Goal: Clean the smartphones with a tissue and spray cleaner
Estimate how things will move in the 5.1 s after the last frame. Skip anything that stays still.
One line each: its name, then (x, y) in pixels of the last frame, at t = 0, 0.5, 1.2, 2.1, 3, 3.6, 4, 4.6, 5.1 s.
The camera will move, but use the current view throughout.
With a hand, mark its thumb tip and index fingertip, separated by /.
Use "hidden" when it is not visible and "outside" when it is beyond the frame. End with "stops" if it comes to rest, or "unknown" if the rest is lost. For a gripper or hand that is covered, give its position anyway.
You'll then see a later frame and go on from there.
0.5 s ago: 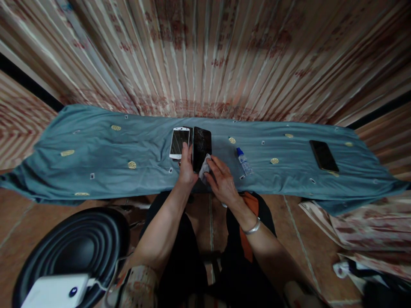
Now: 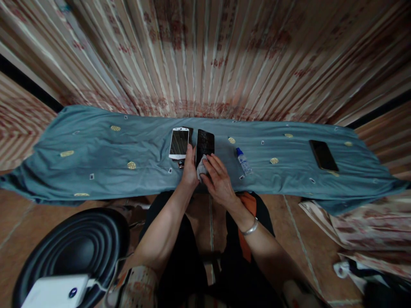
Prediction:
white tissue: (202, 168) (199, 170) (201, 170) (200, 172) (197, 175) (196, 175) (198, 173) stops
left hand: (190, 144)/(205, 146) (191, 144)/(207, 145) (195, 144)/(209, 149) (182, 140)/(200, 141) (189, 142)/(206, 141) (186, 141)/(203, 139) (189, 142)/(205, 140) (185, 141)/(202, 141) (184, 141)/(201, 140)
right hand: (202, 175)/(201, 159) (203, 175)/(195, 163) (205, 176)/(196, 162) (204, 177)/(195, 165) (203, 179)/(192, 167) (200, 180)/(191, 168) (203, 178)/(194, 165) stops

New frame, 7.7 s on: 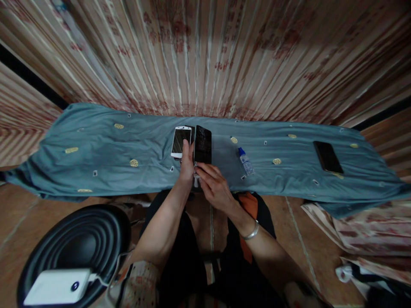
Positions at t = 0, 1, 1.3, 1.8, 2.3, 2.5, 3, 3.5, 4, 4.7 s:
black smartphone: (203, 147) (201, 147) (204, 149) (202, 148) (205, 151) (204, 150) (212, 157) (205, 172) (209, 173) (200, 173)
white tissue: (196, 176) (199, 177) (198, 176) (205, 173) (209, 165) (208, 166) (215, 161) (207, 159) (205, 158) (198, 158)
left hand: (186, 139)/(205, 136) (183, 139)/(203, 138) (188, 139)/(205, 137) (183, 137)/(202, 139) (188, 141)/(204, 145) (189, 139)/(203, 145) (198, 146)/(214, 152) (191, 159)/(206, 159) (199, 159)/(210, 157) (188, 160)/(199, 158)
right hand: (201, 179)/(191, 169) (204, 179)/(194, 170) (203, 179)/(193, 170) (209, 176)/(199, 167) (213, 170)/(206, 159) (212, 171)/(204, 160) (218, 164)/(212, 154) (210, 161)/(204, 153) (207, 161)/(201, 152) (200, 159)/(194, 151)

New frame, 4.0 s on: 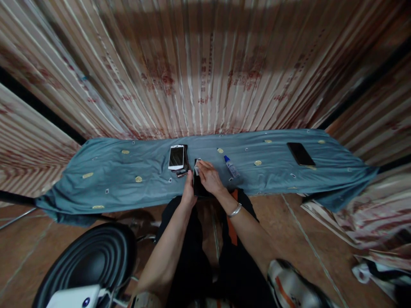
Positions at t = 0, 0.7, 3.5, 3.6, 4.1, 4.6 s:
black smartphone: (201, 180) (194, 181) (188, 178) stops
white tissue: (197, 168) (191, 169) (192, 172) (192, 175) (193, 174) (193, 180)
left hand: (191, 169)/(200, 166) (183, 170)/(192, 168) (177, 168)/(187, 168) stops
right hand: (199, 170)/(194, 164) (194, 170)/(188, 164) (195, 173)/(189, 168) (194, 176)/(188, 172) (195, 175)/(189, 172) (195, 181)/(188, 182)

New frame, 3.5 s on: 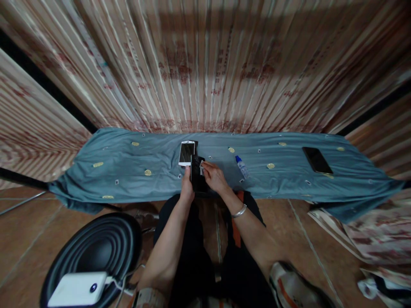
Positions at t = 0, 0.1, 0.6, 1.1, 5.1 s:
white tissue: (202, 169) (201, 172) (203, 171) (202, 177) (195, 182)
right hand: (204, 170)/(198, 164) (204, 173)/(197, 169) (205, 173)/(198, 169) (205, 179)/(197, 178) (197, 183)/(190, 179)

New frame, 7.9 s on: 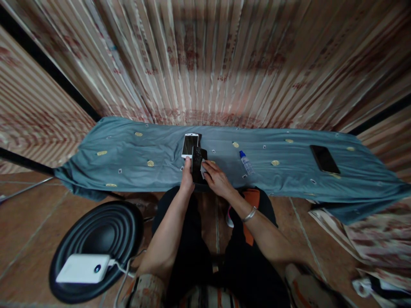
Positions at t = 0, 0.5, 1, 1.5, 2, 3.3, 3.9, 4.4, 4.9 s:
black smartphone: (200, 165) (197, 164) (199, 165) (200, 166) (208, 160) (225, 148) stops
white tissue: (203, 169) (204, 173) (214, 176) (230, 166) stops
right hand: (204, 174)/(199, 163) (206, 177)/(198, 173) (214, 174)/(208, 175) (206, 172)/(204, 174) (216, 167)/(214, 166) (230, 158)/(226, 159) (232, 160)/(229, 157) (232, 159)/(231, 156) (229, 157)/(226, 153)

